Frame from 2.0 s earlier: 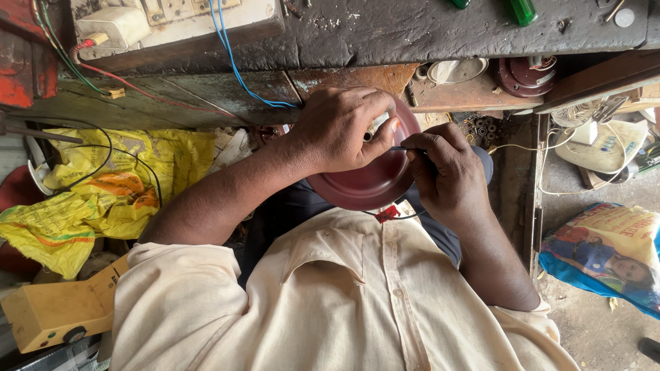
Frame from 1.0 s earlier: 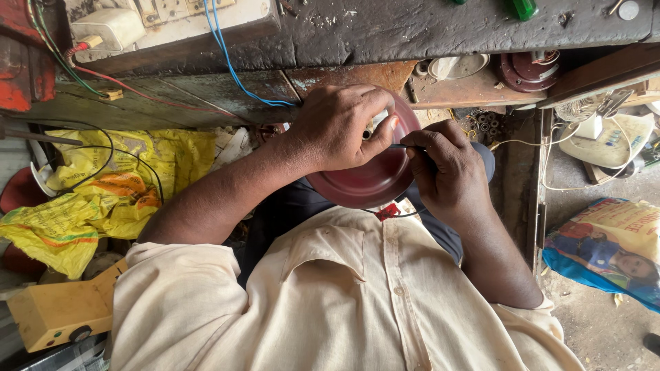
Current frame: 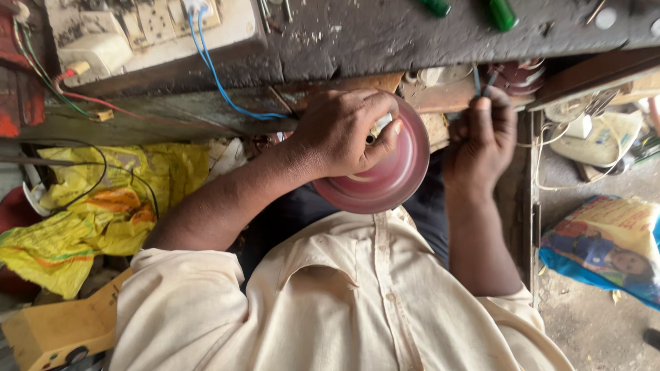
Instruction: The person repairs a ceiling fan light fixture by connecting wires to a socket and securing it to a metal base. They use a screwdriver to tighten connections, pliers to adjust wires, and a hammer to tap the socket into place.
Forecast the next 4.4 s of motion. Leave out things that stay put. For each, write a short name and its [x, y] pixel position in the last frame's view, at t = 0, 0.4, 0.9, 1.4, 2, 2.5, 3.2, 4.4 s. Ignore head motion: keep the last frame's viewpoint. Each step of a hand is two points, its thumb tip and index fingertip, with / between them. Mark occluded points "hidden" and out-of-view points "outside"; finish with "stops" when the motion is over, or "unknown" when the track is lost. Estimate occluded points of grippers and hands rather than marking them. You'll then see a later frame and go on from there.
maroon ceiling fan motor housing: [371, 157] [379, 123] [378, 35] [375, 18] outside stops
blue and black test lead wires: [482, 91] [471, 40] outside outside outside outside [409, 93] [140, 176]
left hand: [396, 124]/[388, 112] [410, 85]/[397, 77] outside outside [236, 19]/outside [248, 45]/[188, 1] [309, 154]/[295, 138] [73, 189]/[115, 175]
right hand: [484, 101]/[486, 95] [473, 57]/[475, 44] [490, 8]/[490, 0] outside outside outside outside/[424, 4] [327, 144]/[317, 108]

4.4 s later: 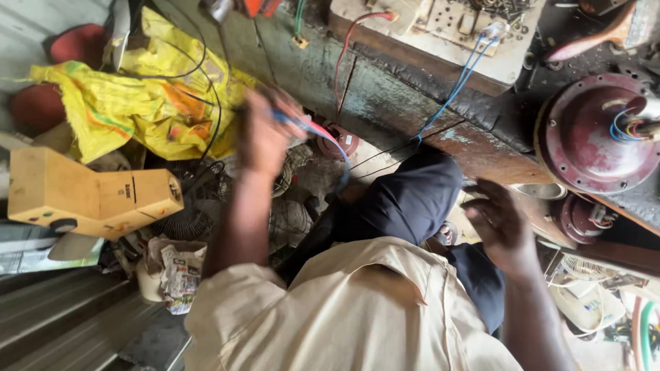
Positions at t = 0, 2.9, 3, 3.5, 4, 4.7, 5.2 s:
maroon ceiling fan motor housing: [603, 134] [603, 134] [603, 134] [603, 134] [603, 134] [603, 134] [570, 152]
blue and black test lead wires: [304, 126] [262, 55] [266, 57] hidden hidden [268, 86] [268, 86]
left hand: [250, 96]/[282, 108] outside outside [601, 131]/[612, 106] outside [574, 158]/[597, 131] [579, 134]/[587, 107]
right hand: [470, 214]/[480, 183] [474, 249]/[478, 232] [472, 252]/[476, 236] [468, 277]/[474, 261] [482, 301]/[489, 289] [478, 282]/[489, 272] [514, 259]/[533, 245]

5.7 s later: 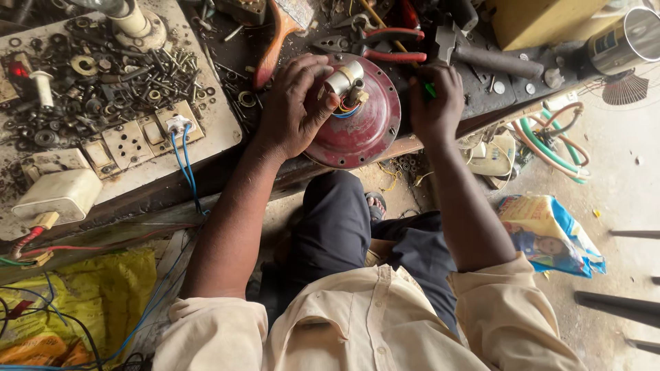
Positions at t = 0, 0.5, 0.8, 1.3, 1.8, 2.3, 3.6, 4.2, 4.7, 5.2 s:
maroon ceiling fan motor housing: [349, 111] [346, 120] [342, 117] [338, 135] [337, 135] [345, 135] [348, 124] [349, 124] stops
translucent red-handled screwdriver: [408, 14] [408, 14] [408, 14] [400, 41] [427, 56] [477, 82] [436, 118] [467, 92] [468, 91] [450, 84]
left hand: [340, 100]/[327, 70] [333, 94]/[329, 72] [326, 89]/[327, 71] [353, 48]/[336, 60] [340, 76]/[320, 80] [330, 77]/[299, 89] [325, 60]/[318, 64] [324, 133]/[315, 92] [328, 135]/[320, 96] [342, 148]/[321, 95]
right hand: [417, 81]/[422, 73] [412, 84]/[416, 82] [411, 82]/[415, 82] [408, 41]/[423, 35] [490, 20]/[495, 22] [498, 87]/[546, 39] [429, 123]/[444, 87] [448, 96]/[477, 60] [456, 92]/[481, 57] unknown

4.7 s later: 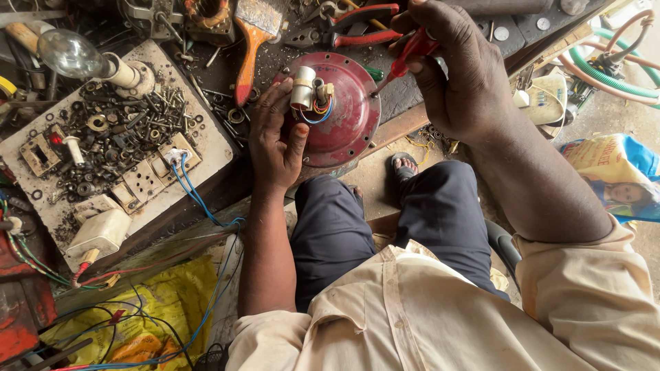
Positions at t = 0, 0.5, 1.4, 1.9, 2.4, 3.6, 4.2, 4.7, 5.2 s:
translucent red-handled screwdriver: [415, 52] [406, 49] [394, 45] [397, 62] [412, 60] [485, 90] [419, 17] [373, 4] [373, 4]
left hand: [307, 126]/[294, 87] [325, 135]/[295, 86] [331, 134]/[300, 88] [330, 136]/[302, 88] [326, 135]/[301, 90] [318, 132]/[294, 104] [329, 140]/[295, 98] [324, 138]/[293, 102] [315, 131]/[286, 99]

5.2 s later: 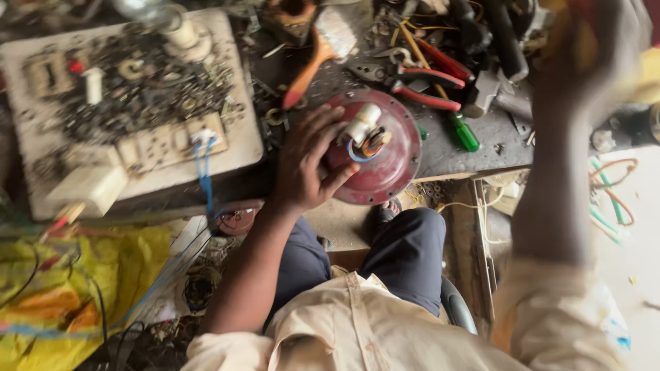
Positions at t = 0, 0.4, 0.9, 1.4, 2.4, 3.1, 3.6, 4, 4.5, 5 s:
opaque orange-red-handled screwdriver: hidden [453, 258] [370, 273] [350, 270] [344, 241] [469, 278] [472, 273] [475, 258] stops
black-handled ball-peen hammer: [505, 41] [505, 41] [505, 41] [485, 124] [453, 256] [451, 283] [465, 281] [519, 310] [521, 324] outside
left hand: [358, 164]/[342, 120] [399, 275]/[393, 234] [363, 285]/[374, 261] [344, 280]/[351, 257] [338, 221]/[351, 208] [469, 283]/[469, 266] [482, 278]/[466, 256] [486, 253]/[467, 240] [475, 257]/[469, 243] [481, 259]/[468, 243]
right hand: [569, 23]/[576, 5] [472, 266]/[483, 250] [496, 156]/[537, 132] [491, 28]/[497, 27] [437, 273]/[441, 260] [441, 283]/[444, 274] [456, 287]/[458, 275] [490, 327]/[503, 300] [511, 355]/[521, 305] [503, 318]/[509, 300]

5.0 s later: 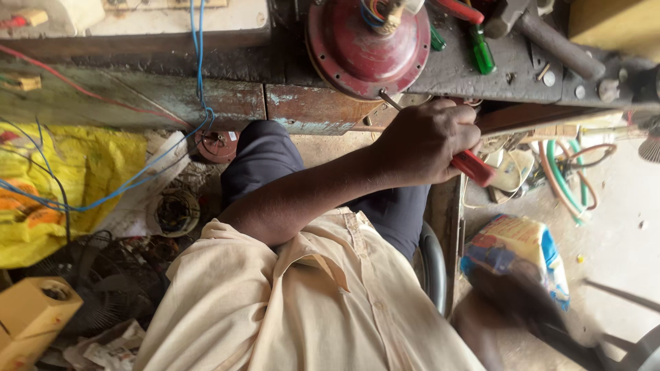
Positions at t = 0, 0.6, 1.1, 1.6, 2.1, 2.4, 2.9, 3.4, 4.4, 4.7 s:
opaque orange-red-handled screwdriver: [469, 165] [446, 194] [395, 121] [342, 120] [482, 175] [491, 154] [493, 151] [494, 150] [499, 133] [495, 133]
black-handled ball-peen hammer: [526, 309] [478, 229] [458, 216] [445, 212] [443, 216] [442, 217] [438, 213] [434, 213] [546, 238] [519, 217]
left hand: [472, 167]/[461, 144] [446, 190]/[446, 172] [388, 95]/[395, 75] [328, 95]/[346, 75] [479, 161]/[487, 146] [484, 146]/[494, 131] [489, 148]/[496, 127] [481, 148]/[494, 124] [512, 132]/[495, 109] [516, 131]/[490, 116]
right hand: [480, 246]/[488, 232] [469, 240]/[473, 224] [448, 234]/[455, 217] [435, 228]/[443, 213] [434, 230]/[448, 215] [432, 232]/[446, 217] [431, 228]/[442, 212] [427, 228]/[441, 212] [532, 259]/[551, 225] [506, 237]/[514, 209]

